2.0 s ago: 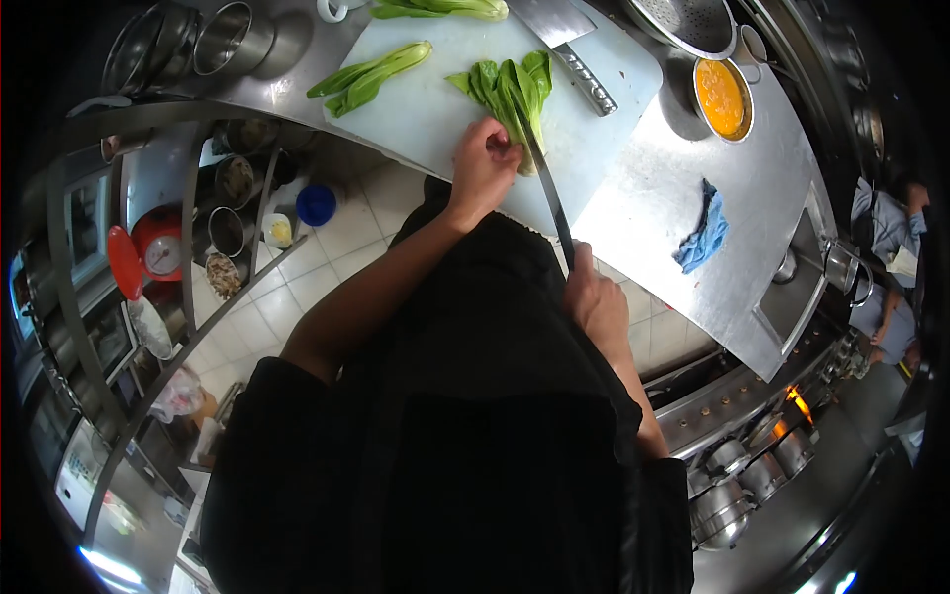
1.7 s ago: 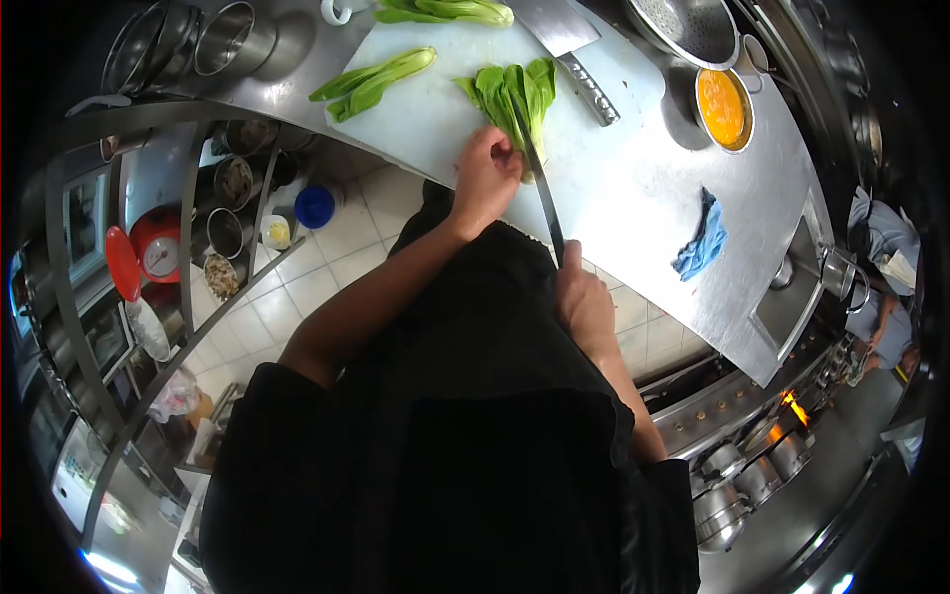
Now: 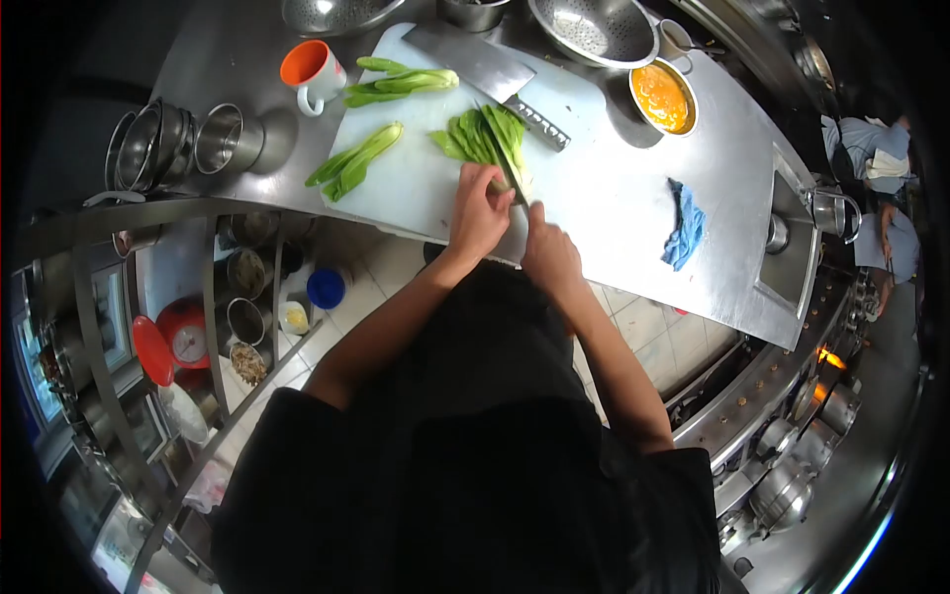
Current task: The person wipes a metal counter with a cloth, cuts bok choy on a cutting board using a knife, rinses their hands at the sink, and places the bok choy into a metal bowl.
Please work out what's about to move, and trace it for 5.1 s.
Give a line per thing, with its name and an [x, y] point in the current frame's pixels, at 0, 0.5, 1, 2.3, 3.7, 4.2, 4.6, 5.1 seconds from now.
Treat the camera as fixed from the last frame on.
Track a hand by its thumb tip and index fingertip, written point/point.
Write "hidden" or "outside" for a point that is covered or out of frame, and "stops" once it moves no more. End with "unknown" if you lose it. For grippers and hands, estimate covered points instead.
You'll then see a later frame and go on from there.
orange-handled knife: [512, 175] [549, 247] [504, 238] [571, 223] [621, 222] [629, 241] [501, 246] [532, 209]
large bok choy: [487, 143] [450, 167] [451, 167] [456, 165] [443, 167] [443, 167] [443, 167] [454, 165]
left hand: [511, 194]/[501, 176] [454, 207]/[445, 199] [458, 205]/[453, 188] [454, 204]/[493, 180] [519, 175]/[539, 167] [508, 173]/[542, 155] [401, 101]/[388, 62] [460, 214]/[479, 203]
right hand: [538, 246]/[538, 221] [576, 307]/[581, 281] [541, 290]/[541, 266] [589, 274]/[594, 252] [626, 270]/[632, 247] [637, 288]/[634, 272] [552, 300]/[548, 272] [555, 271]/[562, 247]

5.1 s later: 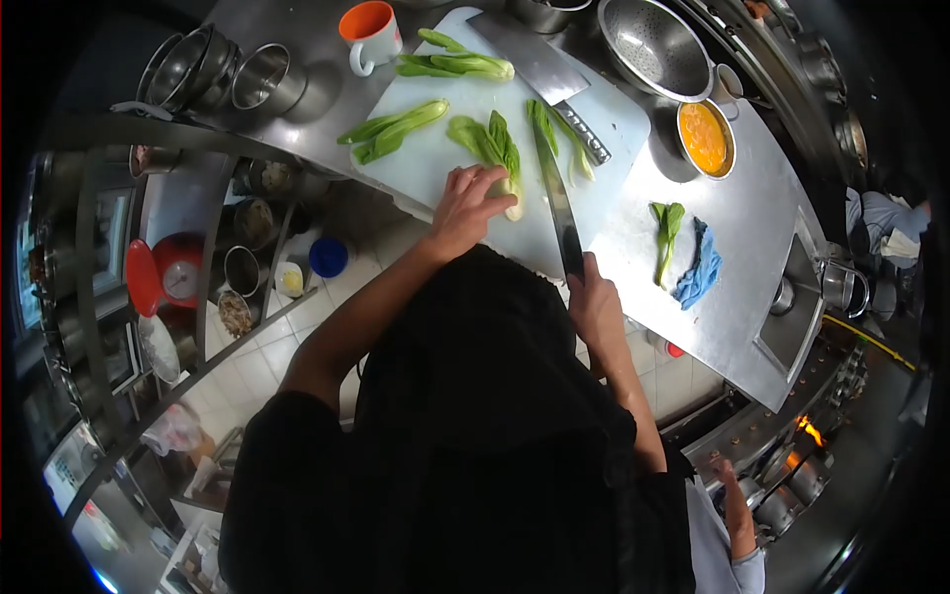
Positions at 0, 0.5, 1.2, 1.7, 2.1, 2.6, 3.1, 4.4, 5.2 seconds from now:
orange-handled knife: [561, 215] [529, 231] [521, 219] [511, 202] [507, 194] [593, 290] [658, 281] hidden hidden
large bok choy: [493, 154] [484, 155] [478, 151] [474, 149] [482, 150] [480, 154] [529, 149] [262, 261] [265, 227]
metal bowl: [178, 68] [178, 68] [178, 68] [178, 68] [178, 68] [178, 68] [178, 68] [189, 58] [167, 5]
left hand: [489, 204]/[511, 196] [494, 219]/[504, 207] [489, 215]/[499, 196] [485, 209]/[495, 191] [483, 209]/[495, 194] [472, 197]/[517, 184] [539, 175]/[600, 168] [196, 251]/[187, 238] [177, 219]/[171, 200]
right hand: [571, 282]/[582, 259] [548, 290]/[556, 273] [545, 272]/[545, 253] [535, 246]/[534, 229] [536, 239]/[534, 216] [619, 352]/[627, 326] [658, 332]/[666, 317] [199, 40]/[210, 38] outside

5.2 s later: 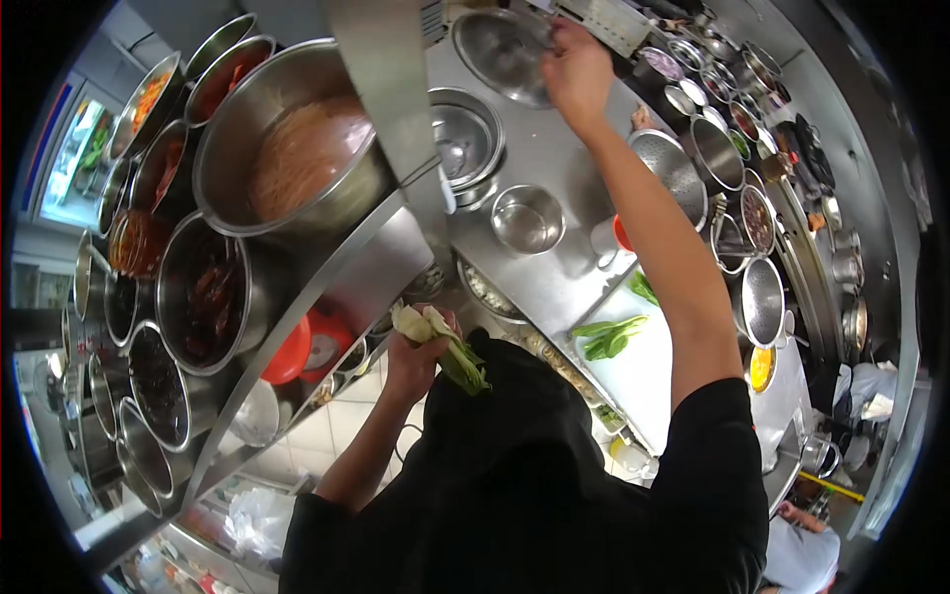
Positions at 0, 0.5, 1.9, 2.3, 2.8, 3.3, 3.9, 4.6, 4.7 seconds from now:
large bok choy: [445, 347] [539, 292] [761, 449] stops
metal bowl: [506, 56] [651, 256] [761, 457] stops
metal bowl: hidden hidden hidden [407, 344] [350, 298] [353, 287] [334, 323] [345, 303] [352, 288]
small metal bowl: hidden hidden hidden [377, 222] [377, 222] [377, 222] [375, 225] [335, 291] [336, 276]
left hand: [446, 347]/[436, 316] [644, 309]/[643, 269] [480, 428]/[474, 417] [515, 382]/[518, 374] [340, 296]/[320, 283] [317, 253]/[315, 242] [307, 301]/[305, 291] [332, 322]/[342, 322] [338, 309]/[347, 309]
right hand: [551, 59]/[555, 56] [700, 273]/[699, 273] [759, 486]/[763, 486] [733, 435]/[735, 425] [621, 262]/[619, 245] [391, 262]/[396, 259] [378, 220]/[391, 225] [517, 390]/[515, 390] [534, 393]/[531, 393]

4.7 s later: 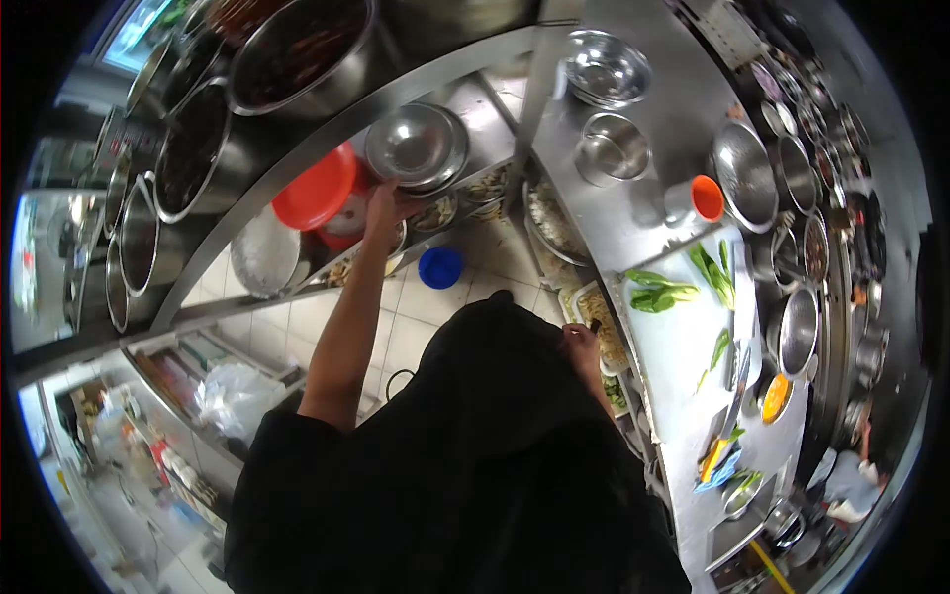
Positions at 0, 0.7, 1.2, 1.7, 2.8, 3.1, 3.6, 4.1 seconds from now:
small bok choy piece: [735, 435] [735, 435] [735, 435] [735, 435] [735, 435] [723, 449] [762, 449] [760, 485]
loose bok choy leaf: [717, 353] [717, 353] [717, 353] [719, 348] [743, 481] [699, 491] [734, 447] [729, 520]
metal bowl: [423, 151] [535, 11] hidden hidden hidden hidden hidden hidden
small metal bowl: [407, 144] [527, 6] hidden hidden hidden hidden hidden hidden
left hand: [397, 176]/[405, 181] [480, 36]/[483, 33] [473, 49]/[480, 52] [648, 325]/[660, 314] [702, 407]/[712, 401] [731, 450]/[732, 453] [774, 454]/[776, 456] [770, 485]/[776, 485]
right hand: [564, 330]/[560, 329] [596, 367]/[593, 363] [640, 426]/[641, 418] [709, 388]/[724, 373] [750, 491]/[758, 487] [717, 506]/[726, 493] [744, 473]/[748, 462] [743, 537]/[746, 530]

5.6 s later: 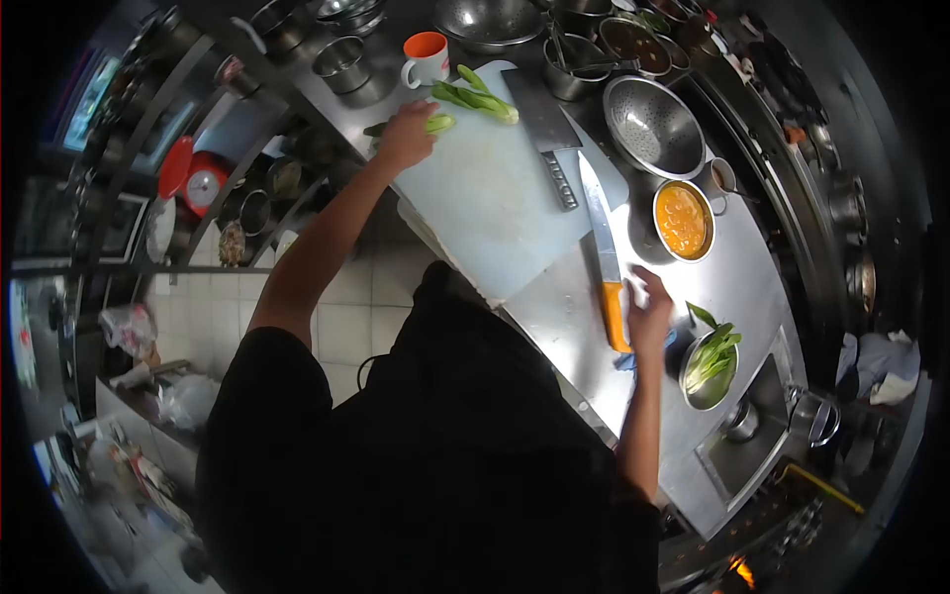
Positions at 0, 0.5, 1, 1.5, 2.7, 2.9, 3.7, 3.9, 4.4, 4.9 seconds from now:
orange-handled knife: [607, 260] [607, 248] [636, 364] [615, 386] [490, 234] [477, 232] [544, 229] stops
bok choy: [422, 126] [415, 141] [440, 139] [454, 141] [459, 173] [460, 175] [496, 189] [571, 254] [637, 493] [690, 519]
left hand: [428, 131]/[434, 108] [411, 92]/[432, 90] [435, 159]/[458, 150] [449, 143]/[474, 128] [433, 183]/[435, 172] [436, 184]/[436, 174] [504, 207]/[516, 194] [592, 340]/[605, 330] [633, 576]/[643, 572] [696, 570]/[699, 567]
right hand: [641, 288]/[645, 270] [602, 301]/[623, 267] [595, 408]/[617, 390] [591, 409]/[614, 396] [477, 290]/[485, 297] [472, 286]/[481, 285] [512, 235]/[538, 220] [593, 355]/[604, 344] [632, 584]/[632, 578] outside

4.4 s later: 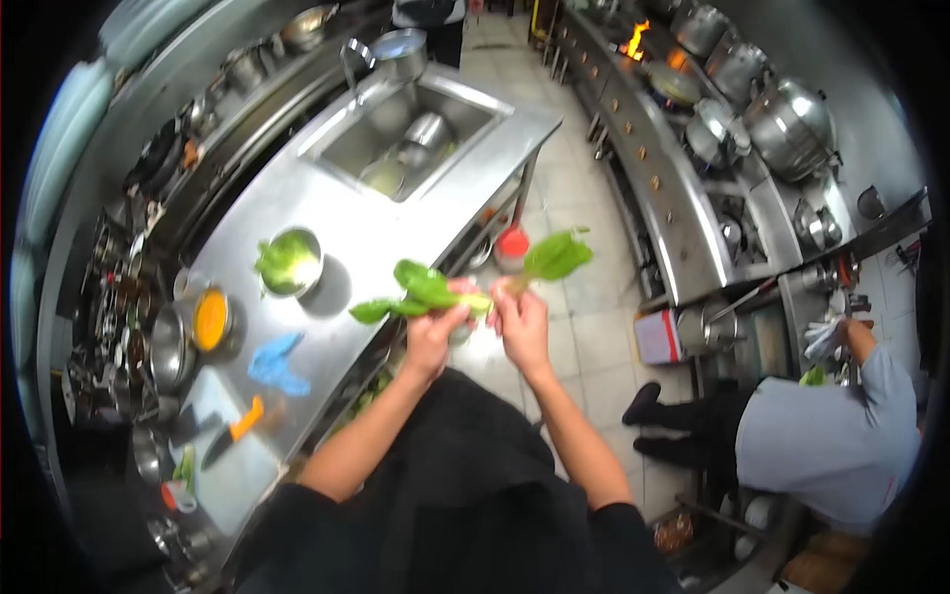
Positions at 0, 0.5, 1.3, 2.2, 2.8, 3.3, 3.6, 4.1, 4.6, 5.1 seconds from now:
orange-handled knife: [230, 434] [230, 434] [230, 434] [230, 434] [222, 446] [248, 435] [284, 390] [281, 420] [236, 488] [237, 490]
bok choy: [423, 297] [496, 186] [473, 304] [272, 265] stops
bok choy: [186, 468] [186, 468] [186, 468] [186, 468] [186, 468] [202, 478] [202, 479] [210, 486] stops
left hand: [460, 306]/[461, 287] [528, 148]/[529, 144] [495, 213]/[483, 216] [399, 545]/[383, 548] [219, 529]/[202, 518] [209, 484]/[210, 472] [218, 498]/[211, 483] [233, 499]/[221, 490] stops
right hand: [495, 288]/[488, 290] [635, 142]/[628, 149] [530, 152]/[509, 135] [289, 341]/[264, 339] [249, 435]/[223, 433] [271, 471]/[276, 464] [300, 412]/[304, 402] [316, 467]/[314, 451] [254, 499]/[248, 492] [255, 503]/[248, 494]

